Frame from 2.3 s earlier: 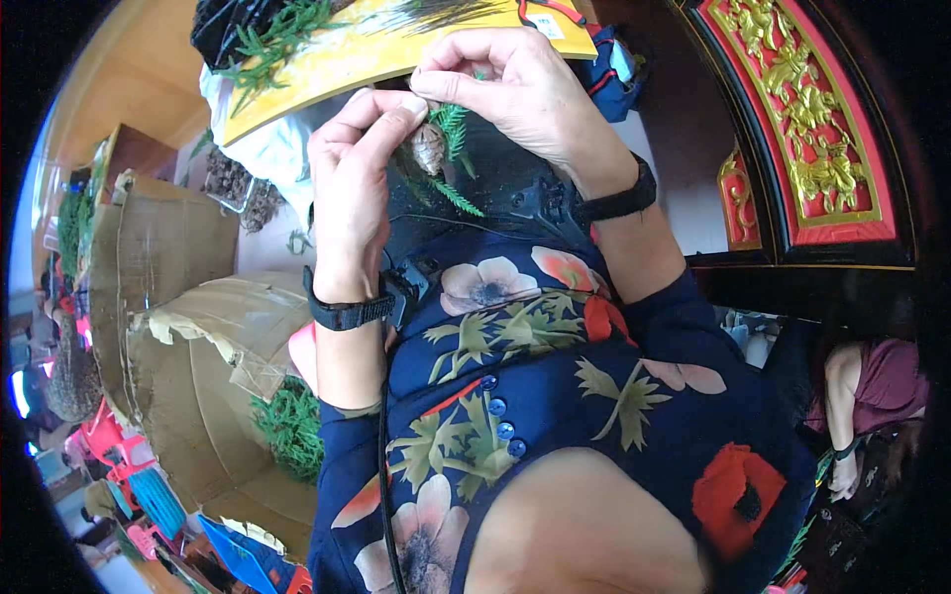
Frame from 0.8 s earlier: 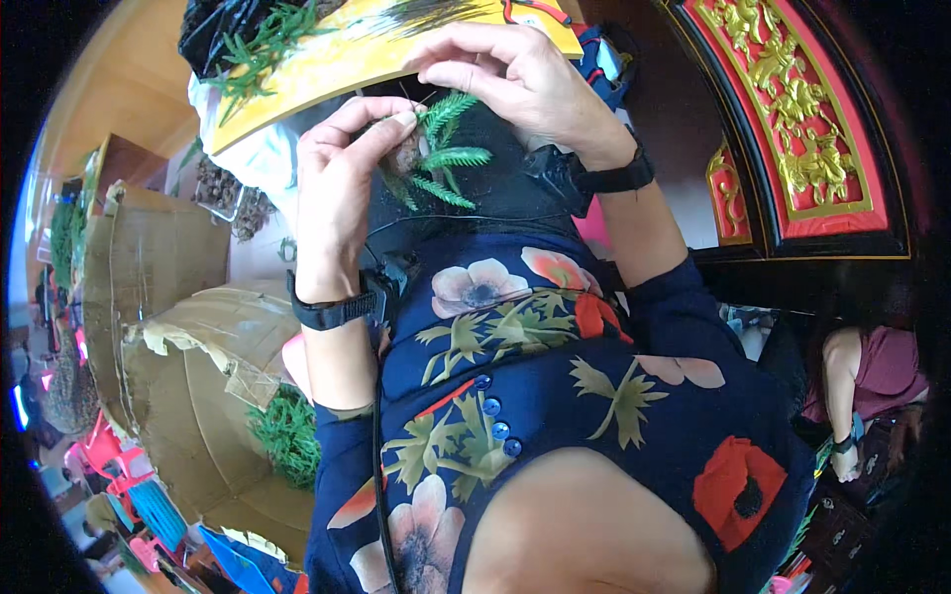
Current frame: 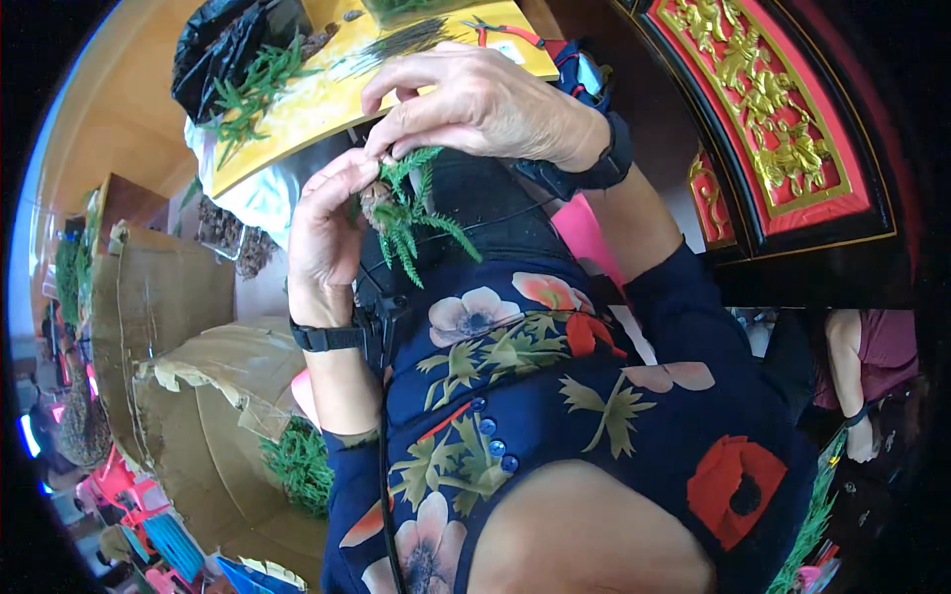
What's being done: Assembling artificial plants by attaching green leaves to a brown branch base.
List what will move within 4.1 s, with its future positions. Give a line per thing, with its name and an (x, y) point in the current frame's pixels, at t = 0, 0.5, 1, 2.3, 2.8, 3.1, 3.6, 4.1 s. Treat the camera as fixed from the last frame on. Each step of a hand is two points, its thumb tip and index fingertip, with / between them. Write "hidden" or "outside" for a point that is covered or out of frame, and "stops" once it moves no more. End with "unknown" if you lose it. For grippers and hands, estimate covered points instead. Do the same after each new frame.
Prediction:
pine cone with green leaf sprig: (391, 203) (395, 207) (406, 200) (396, 200) (387, 185) (390, 177) (353, 171) (331, 173)
red and black handled pliers: (496, 31) (496, 31) (496, 31) (496, 31) (479, 31) (482, 28) (374, 110) (366, 133)
right hand: (410, 153)/(381, 146) (411, 147)/(383, 140) (403, 140)/(391, 125) (393, 146)/(391, 131) (473, 50)/(501, 41) (473, 40)/(504, 29) (386, 126)/(387, 102) (389, 147)/(391, 119)

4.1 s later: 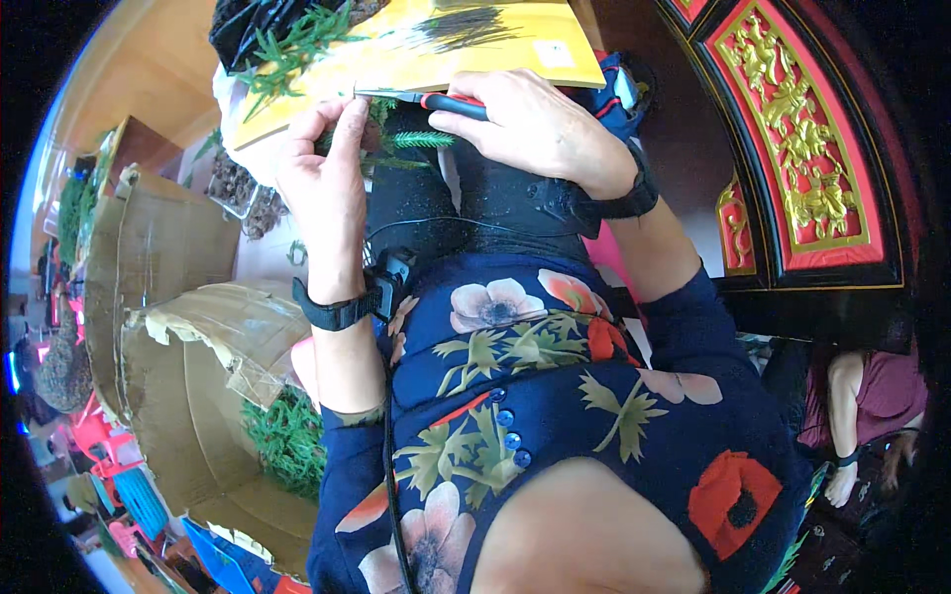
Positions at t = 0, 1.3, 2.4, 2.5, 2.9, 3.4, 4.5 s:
pine cone with green leaf sprig: (379, 135) (340, 145) (334, 137) (336, 136) (339, 125) (340, 146) (331, 159)
red and black handled pliers: (429, 101) (360, 80) (362, 81) (360, 82) (357, 79) (381, 70) (381, 75)
left hand: (360, 103)/(365, 104) (311, 109)/(312, 94) (310, 108)/(309, 98) (307, 108)/(306, 98) (302, 101)/(307, 95) (312, 111)/(323, 98) (299, 128)/(315, 116)
right hand: (442, 121)/(446, 94) (379, 61)/(396, 37) (400, 100)/(387, 79) (394, 99)/(382, 79) (385, 93)/(383, 76) (425, 90)/(386, 84) (427, 79)/(427, 76)

